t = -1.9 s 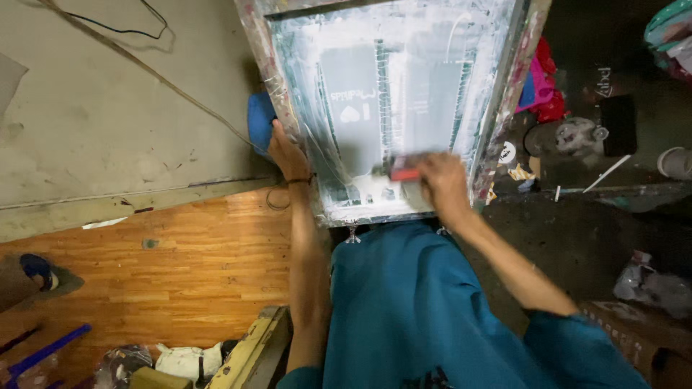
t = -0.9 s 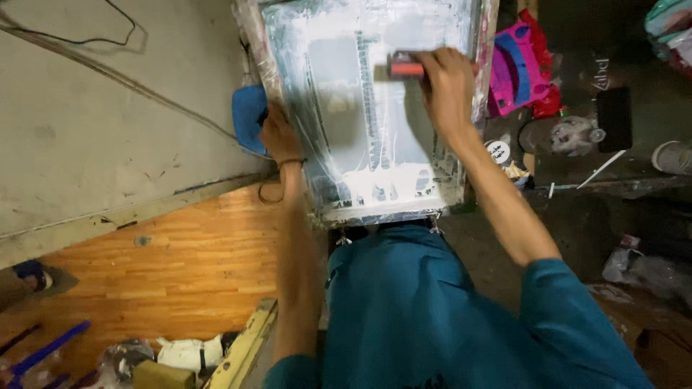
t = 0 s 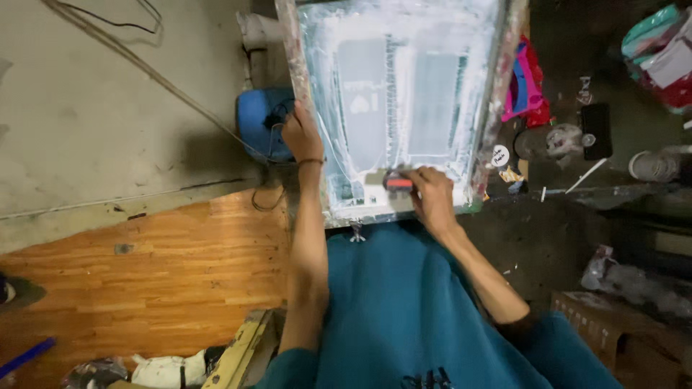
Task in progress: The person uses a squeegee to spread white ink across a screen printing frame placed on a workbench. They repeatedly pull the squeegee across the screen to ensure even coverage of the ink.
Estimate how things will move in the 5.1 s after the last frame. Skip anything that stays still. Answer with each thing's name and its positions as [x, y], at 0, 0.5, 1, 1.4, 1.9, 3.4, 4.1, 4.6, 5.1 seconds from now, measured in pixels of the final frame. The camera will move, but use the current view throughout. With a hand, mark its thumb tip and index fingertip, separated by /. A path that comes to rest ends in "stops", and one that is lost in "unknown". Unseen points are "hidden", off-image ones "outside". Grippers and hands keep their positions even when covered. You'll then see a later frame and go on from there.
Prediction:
red-handled squeegee: [415, 180] [397, 98] [371, 70] [373, 121] [422, 184] [399, 206] [435, 166] [372, 171] [441, 171]
screen printing frame: [398, 103] [409, 112] [394, 104] [393, 105] [399, 104] [397, 113] [398, 105] [398, 114] [397, 107]
left hand: [297, 100]/[315, 116] [305, 116]/[311, 116] [311, 94]/[319, 110] [311, 90]/[317, 102] [302, 98]/[314, 108] [293, 108]/[305, 107] [300, 104]/[314, 108] [304, 103]/[315, 105] [303, 104]/[309, 90]
right hand: [411, 192]/[402, 179] [390, 109]/[376, 87] [362, 72]/[355, 64] [373, 121]/[370, 118] [413, 194]/[415, 175] [393, 204]/[385, 201] [433, 166]/[420, 157] [363, 173]/[359, 163] [440, 179]/[439, 162]

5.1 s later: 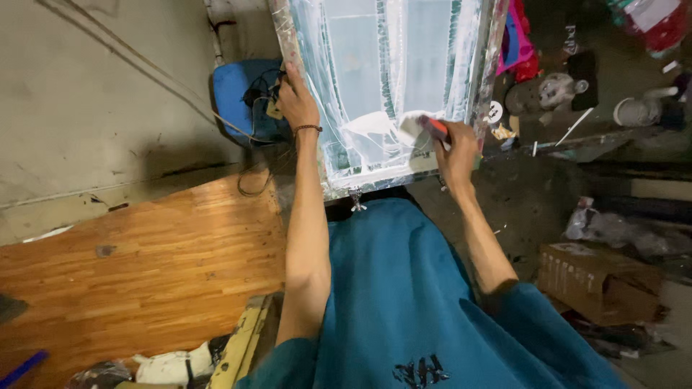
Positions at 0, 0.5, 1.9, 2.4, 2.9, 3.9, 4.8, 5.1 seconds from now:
red-handled squeegee: [439, 131] [419, 138] [456, 139] [439, 146] [434, 143] [438, 124] [420, 52] [428, 115]
screen printing frame: [389, 65] [385, 69] [381, 72] [391, 65] [393, 60] [390, 65] [375, 74] [385, 70]
left hand: [289, 68]/[293, 55] [283, 74]/[284, 66] [280, 78]/[280, 78] [279, 72]/[280, 69] [285, 69]/[287, 66] [283, 69]/[287, 69] [291, 69]/[298, 84] [290, 65]/[290, 70]
right hand: [439, 139]/[437, 121] [419, 147]/[416, 132] [439, 143]/[445, 137] [435, 151]/[427, 140] [429, 148]/[424, 133] [431, 125]/[423, 123] [424, 48]/[407, 45] [423, 121]/[415, 113]

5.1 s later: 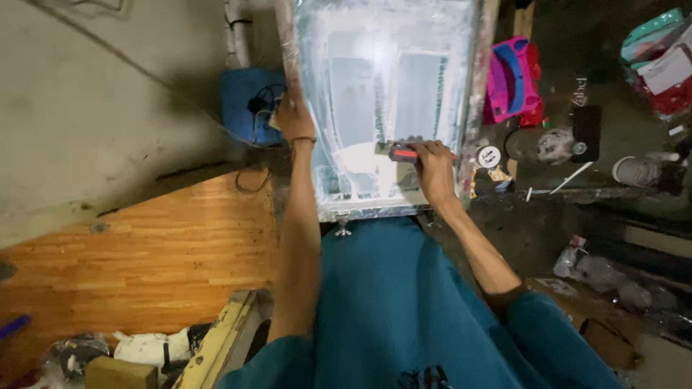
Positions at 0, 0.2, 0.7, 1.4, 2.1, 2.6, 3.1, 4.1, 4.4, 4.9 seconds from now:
red-handled squeegee: [422, 152] [382, 174] [379, 149] [365, 147] [357, 78] [390, 176] [415, 196] [443, 197] [437, 193] [420, 201]
screen printing frame: [386, 99] [392, 96] [405, 125] [397, 98] [383, 94] [389, 99] [390, 98] [367, 91] [371, 88] [378, 88]
left hand: [291, 85]/[292, 86] [292, 86]/[297, 91] [289, 129]/[296, 123] [289, 107]/[299, 105] [296, 83]/[304, 92] [289, 83]/[300, 83] [283, 91]/[291, 94] [260, 101]/[263, 101] [272, 96]/[276, 91] [276, 87]/[284, 99]
right hand: [416, 157]/[409, 149] [381, 176]/[373, 170] [374, 153]/[364, 142] [363, 149]/[352, 132] [355, 76]/[350, 61] [385, 187]/[383, 168] [409, 207]/[415, 187] [427, 202]/[433, 189] [429, 195]/[431, 186] [415, 202]/[420, 193]

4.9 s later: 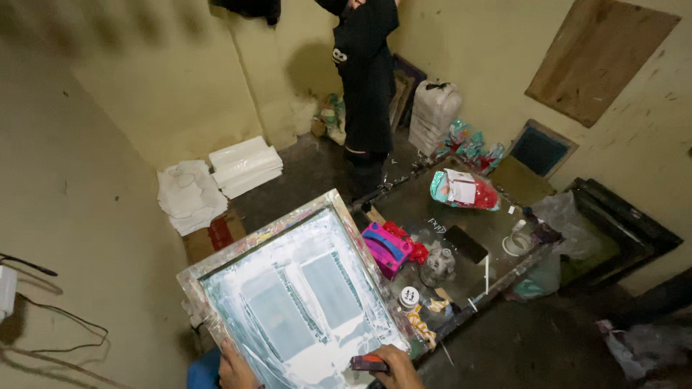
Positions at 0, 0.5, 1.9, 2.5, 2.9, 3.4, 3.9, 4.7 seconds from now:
red-handled squeegee: [374, 364] [372, 386] [373, 381] [375, 377] [379, 381] [379, 382] outside outside
left hand: [222, 342]/[235, 351] [228, 339]/[239, 344] [230, 335]/[240, 340] [228, 338]/[240, 346] [229, 338]/[238, 341] [225, 338]/[238, 341] [221, 343]/[225, 336] [220, 341]/[230, 338]
right hand: [372, 369]/[369, 357] outside/[367, 382] outside/[369, 369] [371, 385]/[369, 368] [373, 388]/[373, 371] outside/[373, 374] outside/[377, 385] outside

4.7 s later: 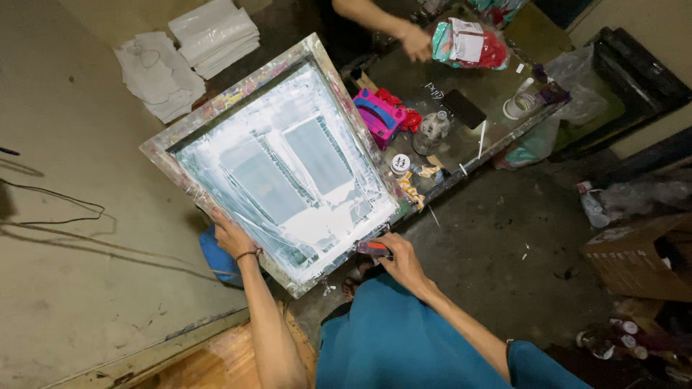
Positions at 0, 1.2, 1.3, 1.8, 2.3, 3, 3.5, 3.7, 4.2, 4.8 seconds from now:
red-handled squeegee: [377, 250] [358, 207] [354, 204] [311, 140] [304, 136] [347, 197] [351, 196] [355, 197] [355, 191] [314, 145]
left hand: [213, 212]/[225, 210] [212, 214]/[228, 215] [214, 214]/[230, 216] [214, 218]/[224, 214] [215, 219]/[220, 216] [213, 219]/[219, 217] [214, 220]/[221, 220] [215, 227]/[226, 222] [215, 230]/[229, 229] [224, 221]/[231, 217]
right hand: [378, 259]/[372, 244] [361, 213]/[349, 204] [353, 206]/[343, 203] [297, 144]/[296, 140] [307, 135]/[288, 129] [340, 199]/[333, 197] [352, 200]/[339, 195] [359, 207]/[341, 193] [354, 198]/[342, 187] [315, 149]/[301, 143]

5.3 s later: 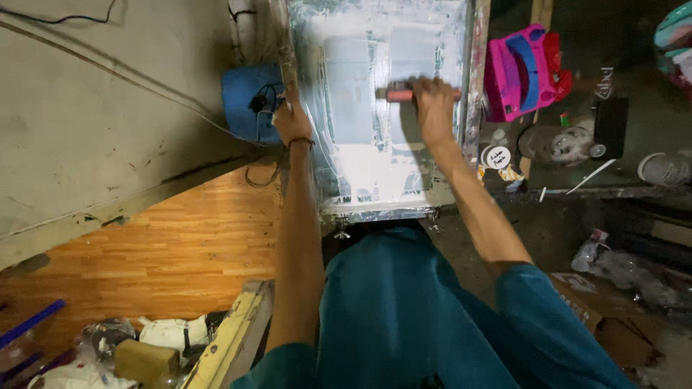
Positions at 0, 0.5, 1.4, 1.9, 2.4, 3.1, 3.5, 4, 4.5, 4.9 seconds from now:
red-handled squeegee: [422, 94] [381, 183] [362, 99] [353, 71] [377, 166] [405, 206] [418, 193] [430, 186] [389, 190] [367, 163]
screen printing frame: [381, 97] [388, 104] [398, 115] [381, 96] [387, 102] [381, 116] [372, 105] [372, 94] [389, 104] [385, 107]
left hand: [292, 91]/[295, 94] [284, 99]/[290, 95] [285, 119]/[290, 109] [291, 88]/[301, 100] [284, 90]/[298, 102] [272, 103]/[283, 100] [268, 92]/[291, 111] [262, 88]/[268, 88] [275, 108]/[280, 89] [280, 108]/[285, 87]
right hand: [419, 91]/[410, 84] [379, 188]/[369, 179] [366, 104]/[342, 82] [347, 70]/[342, 68] [376, 175]/[366, 162] [404, 210]/[403, 198] [414, 201]/[418, 184] [421, 193]/[421, 183] [391, 195]/[379, 183] [372, 168]/[362, 154]

